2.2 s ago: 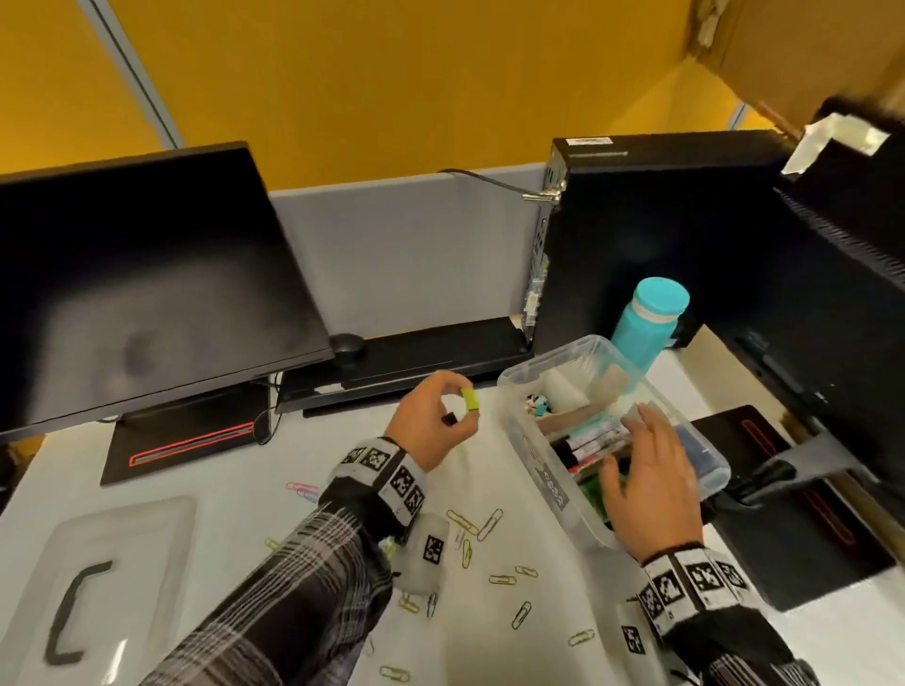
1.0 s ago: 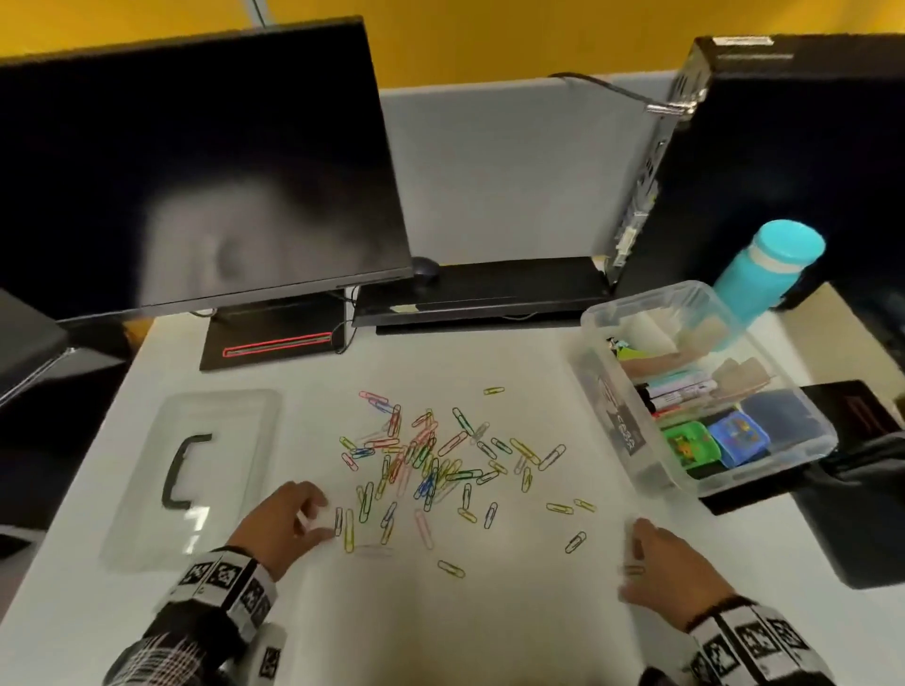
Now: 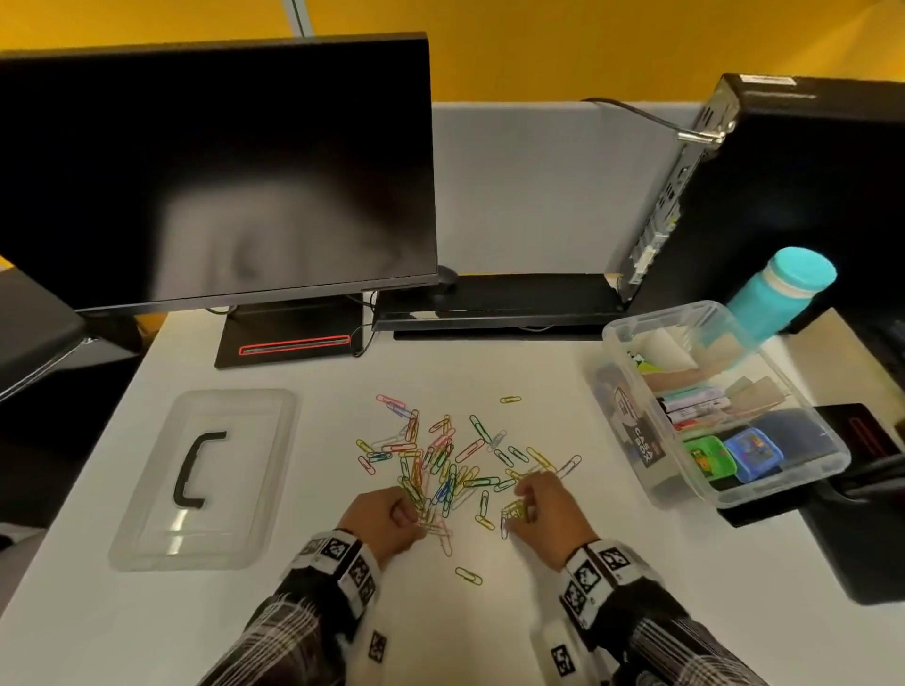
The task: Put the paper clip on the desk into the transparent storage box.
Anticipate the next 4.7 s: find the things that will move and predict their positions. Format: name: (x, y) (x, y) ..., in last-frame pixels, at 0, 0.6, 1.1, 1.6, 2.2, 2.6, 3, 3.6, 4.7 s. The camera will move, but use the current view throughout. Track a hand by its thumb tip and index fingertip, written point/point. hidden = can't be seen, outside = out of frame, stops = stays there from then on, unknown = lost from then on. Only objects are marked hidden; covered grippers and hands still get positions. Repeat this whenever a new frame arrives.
bunch of colored paper clips: (445, 471) (445, 463) (448, 448) (440, 432) (440, 457) (453, 466) (456, 460) (452, 454) (482, 470)
left hand: (421, 534)/(413, 524) (469, 534)/(452, 534) (383, 503)/(405, 435) (378, 447)/(396, 380) (412, 518)/(396, 442) (427, 468)/(424, 414) (446, 474)/(437, 430) (450, 498)/(451, 456) (453, 478)/(457, 464)
right hand: (508, 521)/(515, 492) (504, 497)/(501, 477) (516, 519)/(505, 473) (493, 429)/(499, 396) (462, 562)/(503, 455) (466, 541)/(505, 453) (474, 532)/(519, 452) (465, 491)/(469, 464) (535, 480)/(528, 476)

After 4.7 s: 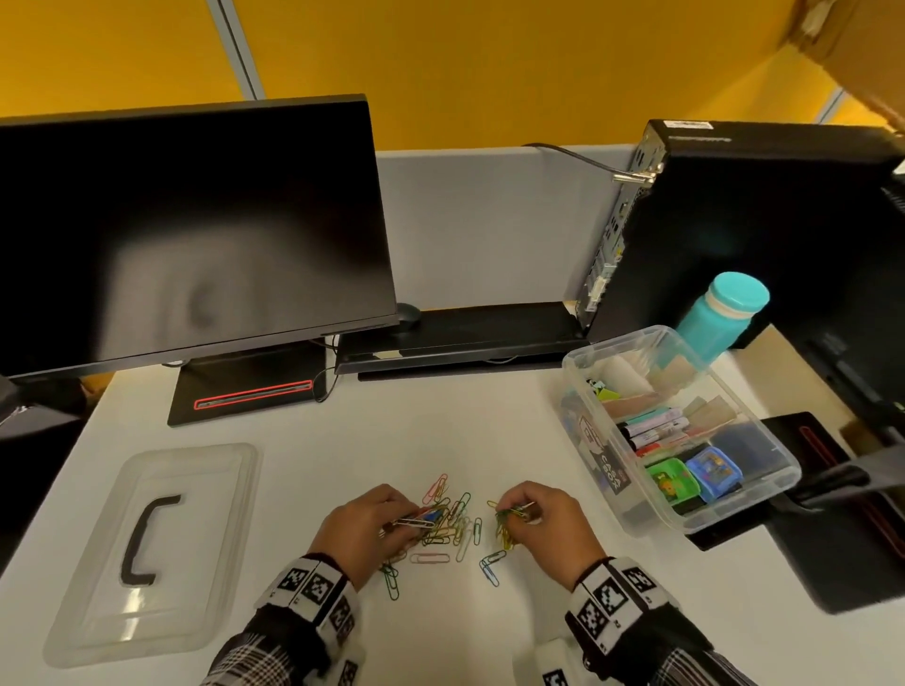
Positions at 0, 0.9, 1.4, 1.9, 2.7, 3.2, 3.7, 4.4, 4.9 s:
transparent storage box: (672, 431) (672, 431) (663, 429) (643, 435) (613, 450) (610, 455) (626, 446) stops
bunch of colored paper clips: (441, 526) (456, 512) (454, 507) (453, 460) (590, 382) (514, 460) (443, 531) (430, 518) (426, 525)
left hand: (422, 525)/(427, 509) (445, 518)/(444, 504) (439, 520)/(437, 517) (433, 481)/(438, 464) (561, 389)/(559, 373) (565, 412)/(570, 397) (402, 519)/(396, 483) (424, 568)/(414, 471) (426, 531)/(434, 502)
right hand: (506, 519)/(498, 516) (662, 347)/(664, 342) (731, 385)/(721, 367) (724, 467)/(734, 409) (687, 406)/(678, 362) (685, 413)/(679, 363) (490, 514)/(469, 499) (450, 532)/(449, 474) (440, 537)/(435, 506)

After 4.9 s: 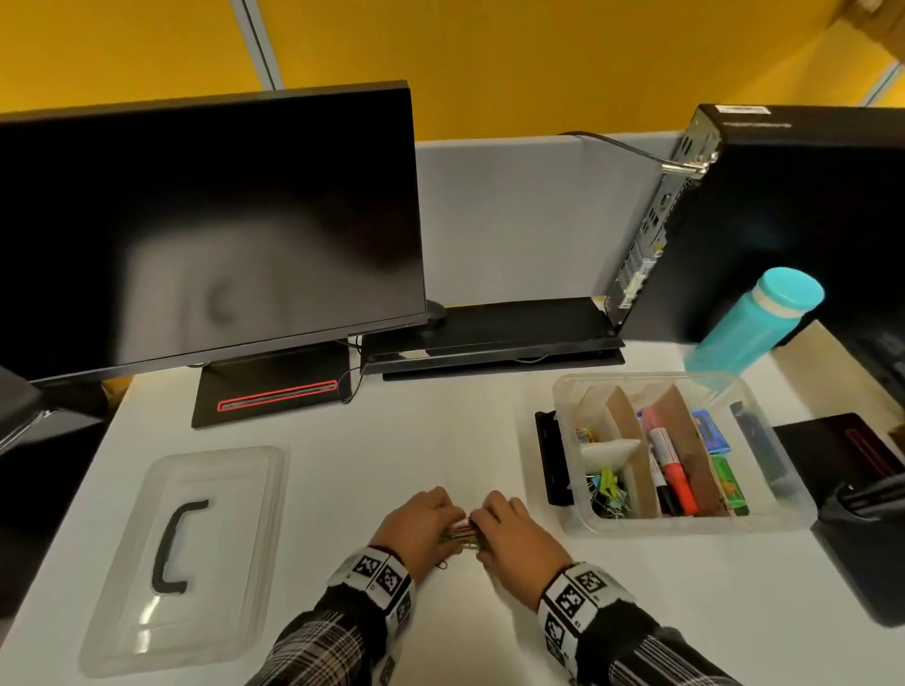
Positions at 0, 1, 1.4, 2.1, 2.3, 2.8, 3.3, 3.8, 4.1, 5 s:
bunch of colored paper clips: (462, 533) (517, 452) (616, 409) (587, 434) stops
small bunch of paper clips: hidden (490, 544) (490, 544) (490, 544) (490, 544) (476, 548) (462, 548) (487, 545) (525, 548) (471, 553)
left hand: (461, 538)/(467, 507) (489, 460)/(498, 447) (583, 399)/(584, 392) (514, 393)/(534, 389) (450, 488)/(461, 475) (446, 556)/(456, 514) (451, 537)/(447, 526) (445, 537)/(443, 534) (412, 534)/(424, 537) (444, 550)/(456, 532)
right hand: (476, 545)/(468, 512) (512, 445)/(510, 447) (616, 412)/(606, 410) (615, 414)/(594, 390) (537, 464)/(518, 430) (490, 568)/(485, 510) (486, 543)/(478, 530) (494, 543)/(492, 547) (509, 516)/(508, 543) (481, 550)/(483, 539)

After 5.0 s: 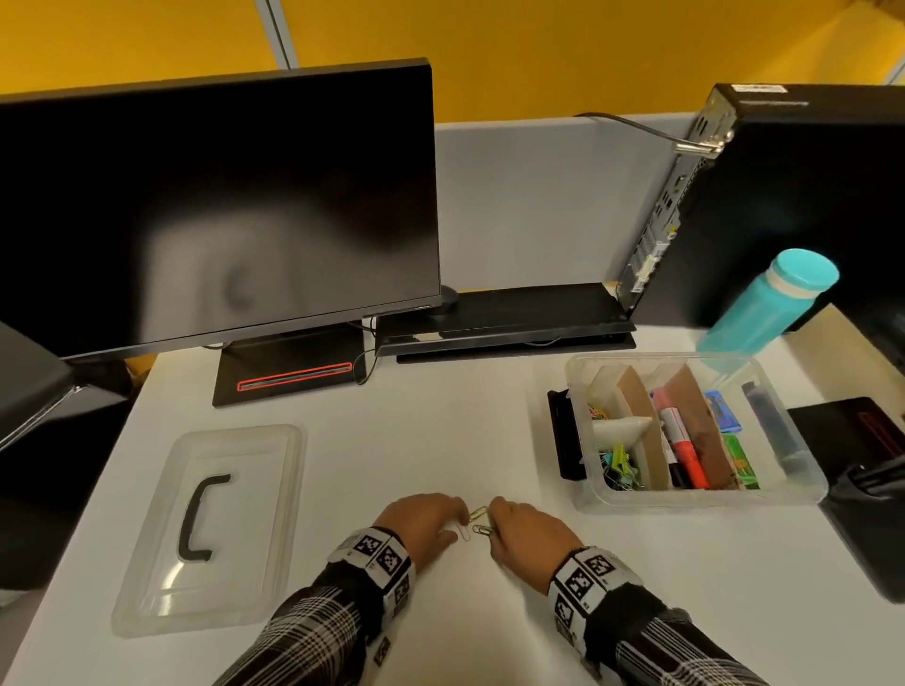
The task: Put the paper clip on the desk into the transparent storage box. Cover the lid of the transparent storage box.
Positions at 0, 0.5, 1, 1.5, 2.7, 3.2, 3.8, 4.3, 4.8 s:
transparent lid with black handle: (211, 525) (211, 525) (211, 525) (211, 525) (211, 525) (211, 525) (228, 524) (313, 462) (596, 443)
small bunch of paper clips: (484, 528) (542, 521) (517, 518) hidden hidden hidden hidden hidden hidden
yellow paper clip: (477, 513) (477, 513) (477, 513) (461, 530) hidden hidden hidden hidden hidden
left hand: (457, 523)/(469, 507) (445, 506)/(445, 514) (449, 484)/(433, 500) (455, 525)/(452, 517) (612, 404)/(617, 390) (429, 472)/(419, 433) (217, 511)/(153, 518) (268, 442)/(250, 440) (547, 403)/(535, 390)
right hand: (494, 525)/(496, 514) (532, 505)/(538, 520) (506, 493)/(525, 525) (597, 374)/(611, 374) (740, 434)/(764, 399) (691, 424)/(686, 378) (327, 548)/(312, 503) (362, 514)/(383, 426) (673, 390)/(685, 381)

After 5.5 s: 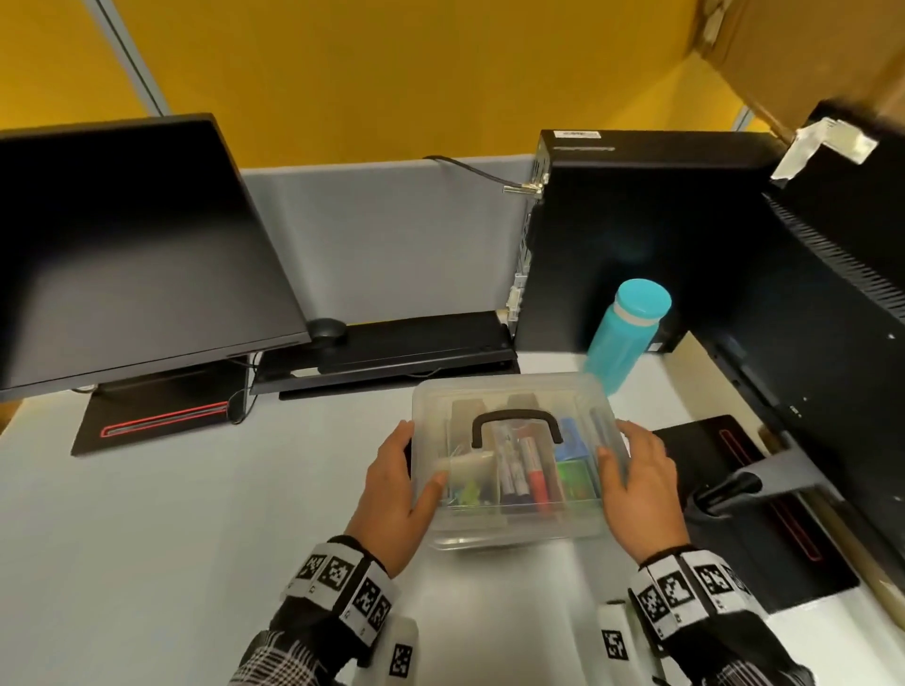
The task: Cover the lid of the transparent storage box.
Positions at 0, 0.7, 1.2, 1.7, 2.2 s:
transparent lid with black handle: (518, 453) (510, 424) (505, 426) stops
left hand: (448, 466)/(432, 426) (435, 445)/(396, 401) (449, 441)/(425, 409) (468, 443)/(424, 401) (467, 440)/(422, 400)
right hand: (602, 452)/(613, 423) (598, 428)/(603, 399) (562, 422)/(590, 386) (551, 428)/(601, 379) (553, 421)/(573, 387)

